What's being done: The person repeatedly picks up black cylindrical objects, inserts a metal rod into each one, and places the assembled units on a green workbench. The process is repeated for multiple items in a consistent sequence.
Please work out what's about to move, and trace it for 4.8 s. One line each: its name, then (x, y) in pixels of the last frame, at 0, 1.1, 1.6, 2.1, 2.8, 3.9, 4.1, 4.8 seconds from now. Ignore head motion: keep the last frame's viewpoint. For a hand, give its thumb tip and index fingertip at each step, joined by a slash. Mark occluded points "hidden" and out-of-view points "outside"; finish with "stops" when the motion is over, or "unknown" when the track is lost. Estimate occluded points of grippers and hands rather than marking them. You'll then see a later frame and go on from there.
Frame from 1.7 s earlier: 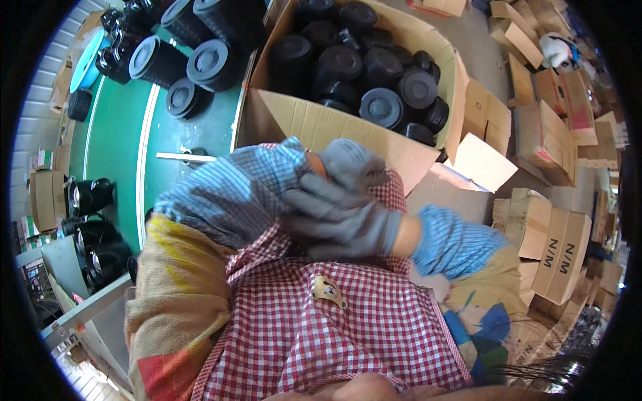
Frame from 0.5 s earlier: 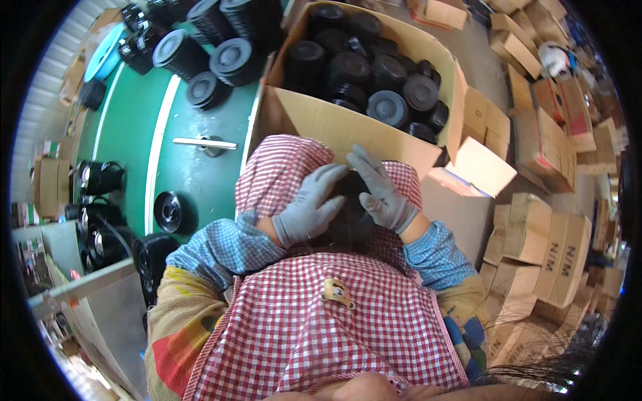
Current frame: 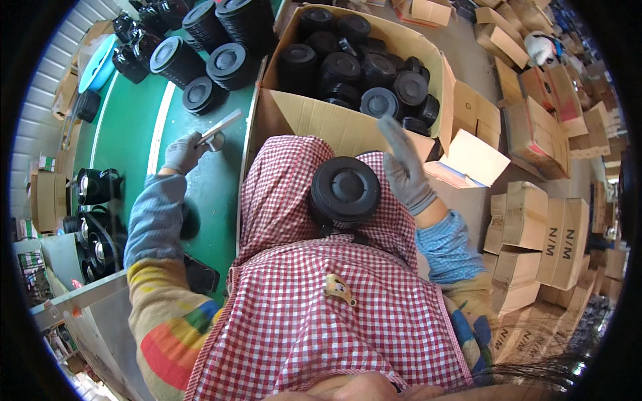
round black base cap: (345, 187) (348, 191) (329, 170) (327, 170) (337, 156) (348, 184) (342, 183) (337, 171)
metal T-handle wrench: (214, 134) (356, 175) (349, 165) (340, 154) (353, 146) (348, 160) (341, 160) (394, 120)
left hand: (205, 149)/(201, 141) (345, 178)/(338, 176) (354, 117)/(356, 109) (388, 229)/(398, 210) (339, 193)/(354, 193) (315, 176)/(321, 168) (308, 176)/(315, 170) (285, 166)/(294, 144)
right hand: (379, 159)/(380, 121) (365, 189)/(348, 155) (352, 174)/(315, 128) (374, 117)/(315, 120) (361, 185)/(362, 156) (355, 173)/(338, 159) (349, 165)/(326, 147) (397, 139)/(395, 127)

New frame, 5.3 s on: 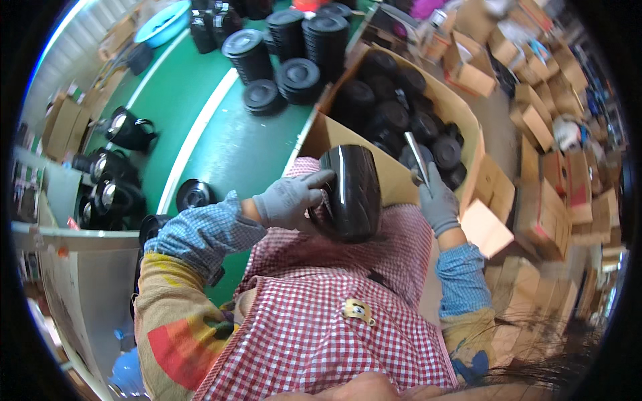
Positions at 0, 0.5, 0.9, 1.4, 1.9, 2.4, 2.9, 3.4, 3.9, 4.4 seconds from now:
glossy black thermos jug: (347, 192) (184, 76) (185, 57) (190, 51) stops
metal T-handle wrench: (415, 158) (251, 140) (264, 141) stops
glossy black thermos jug: (130, 130) (130, 130) (130, 130) (123, 133) (269, 122) (376, 245) (378, 231) (375, 227) (397, 244) (397, 244)
round black base cap: (298, 74) (298, 74) (298, 74) (298, 74) (298, 74) (298, 74) (298, 74) (295, 73) (364, 127) (406, 200)
left hand: (308, 227)/(311, 204) (177, 85)/(177, 87) (186, 57)/(185, 63) (135, 130)/(124, 122) (247, 162)/(248, 149) (336, 239)/(348, 235) (295, 130)/(301, 114) (290, 97)/(291, 71) (326, 135)/(341, 117) (385, 172)/(400, 179)
right hand: (418, 183)/(427, 158) (271, 156)/(263, 136) (365, 174)/(368, 160) (386, 188)/(386, 179) (400, 173)/(398, 150) (401, 236)/(404, 217) (375, 247)/(370, 217) (374, 249)/(364, 218) (426, 180)/(418, 153) (438, 212)/(416, 195)

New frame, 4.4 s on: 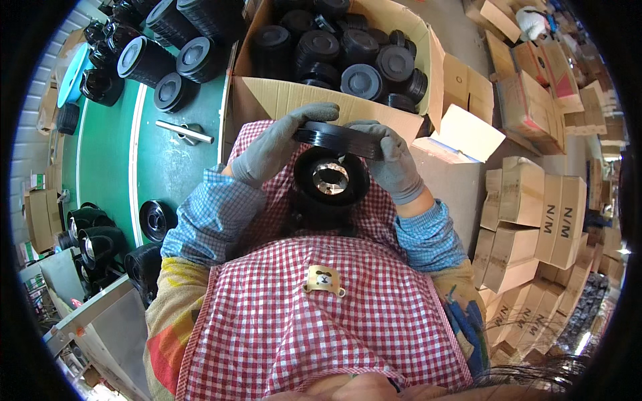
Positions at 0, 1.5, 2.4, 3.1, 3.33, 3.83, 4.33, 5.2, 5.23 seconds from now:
round black base cap: (339, 139) (332, 185) (325, 180) (320, 178) (325, 182) (316, 183) (317, 184) hidden hidden
left hand: (295, 118)/(329, 115) (324, 181)/(330, 170) (306, 164)/(317, 159) (305, 160)/(317, 150) (310, 172)/(322, 157) (308, 157)/(321, 149) (308, 164)/(324, 153) (355, 143)/(350, 144) (358, 144)/(353, 143)
right hand: (385, 142)/(354, 128) (353, 165)/(338, 155) (345, 173)/(332, 149) (341, 179)/(325, 149) (343, 172)/(326, 153) (330, 179)/(325, 147) (331, 195)/(332, 154) (308, 215)/(282, 169) (310, 214)/(283, 166)

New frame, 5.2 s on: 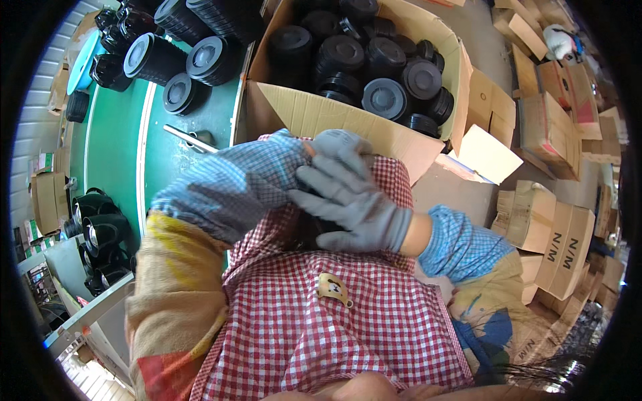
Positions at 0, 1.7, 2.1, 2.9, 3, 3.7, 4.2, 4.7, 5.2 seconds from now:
metal T-handle wrench: (195, 140) (195, 140) (195, 140) (195, 140) (195, 140) (198, 137) (324, 182) (352, 194) (348, 191)
glossy black thermos jug: (309, 231) (309, 231) (309, 231) (309, 231) (309, 231) (333, 211) stops
round black base cap: hidden (324, 217) (330, 208) (339, 195) (340, 192) (341, 189) (335, 208) (347, 212) (342, 206)
left hand: (375, 171)/(370, 166) (363, 190)/(378, 182) (356, 190)/(362, 183) (354, 167)/(356, 157) (334, 170)/(348, 154) (185, 141)/(188, 125) (304, 190)/(299, 170) (334, 210)/(330, 197) (333, 197)/(331, 188)
right hand: (317, 247)/(294, 195) (318, 246)/(296, 190) (334, 247)/(303, 213) (387, 146)/(385, 116) (395, 172)/(399, 134) (359, 170)/(349, 148) (346, 190)/(334, 149) (370, 189)/(352, 170) (363, 214)/(331, 159)

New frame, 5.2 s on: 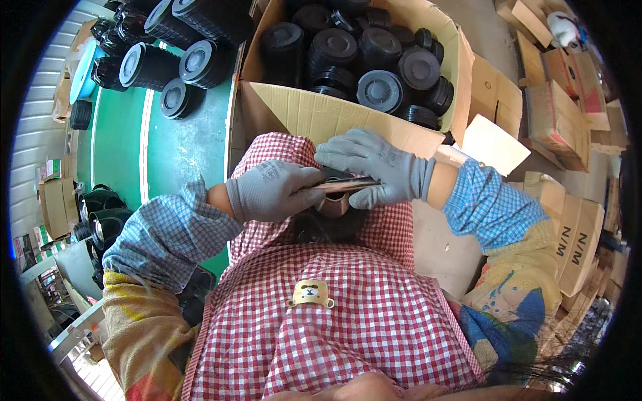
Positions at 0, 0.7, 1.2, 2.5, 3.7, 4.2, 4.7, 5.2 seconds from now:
metal T-handle wrench: (336, 189) (338, 191) (327, 186) (336, 183) (390, 112) (450, 185) (453, 199) (366, 173)
glossy black thermos jug: (329, 221) (329, 221) (329, 221) (329, 221) (329, 221) (277, 151) (279, 155) (334, 216)
round black base cap: (332, 205) (323, 203) (317, 202) (323, 185) (329, 189) (224, 136) (223, 125) (343, 202)
left hand: (321, 196)/(320, 186) (346, 251)/(368, 239) (397, 221)/(392, 211) (378, 248)/(376, 240) (280, 199)/(284, 166) (219, 141)/(234, 132) (222, 156)/(233, 124) (289, 184)/(299, 162)
right hand: (351, 212)/(318, 157) (392, 167)/(319, 151) (370, 135)/(301, 149) (317, 165)/(327, 161) (393, 136)/(400, 136) (444, 201)/(435, 205) (444, 221)/(438, 222) (374, 210)/(397, 181)

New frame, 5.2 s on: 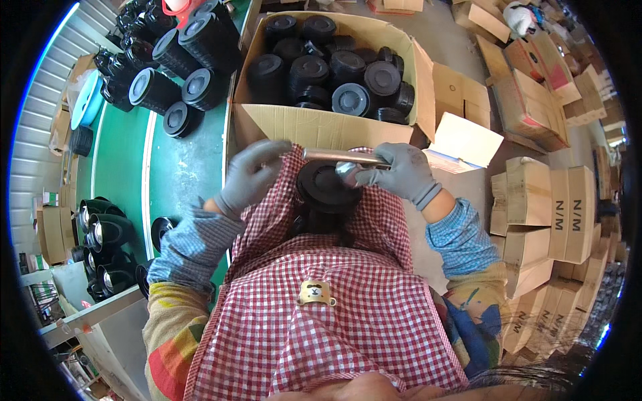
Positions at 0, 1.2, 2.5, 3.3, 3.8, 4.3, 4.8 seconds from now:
metal T-handle wrench: (347, 161) (327, 166) (399, 144) (193, 158) (203, 161) (203, 161) hidden
glossy black thermos jug: (327, 204) (327, 204) (314, 194) (113, 134) (120, 112) (113, 117) (113, 117)
round black base cap: (329, 181) (320, 176) (318, 173) hidden hidden hidden hidden
glossy black thermos jug: (99, 213) (99, 213) (99, 213) (99, 213) (99, 213) (93, 194) (180, 126)
left hand: (281, 166)/(288, 148) (318, 152)/(309, 160) (289, 229)/(301, 225) (122, 146)/(120, 147) (131, 119)/(124, 126) (94, 188)/(92, 184) (176, 169)/(166, 165)
right hand: (356, 181)/(373, 159) (335, 182)/(327, 141) (394, 160)/(394, 139) (216, 158)/(194, 147) (309, 138)/(307, 118) (344, 141)/(339, 123) (307, 129)/(297, 99)

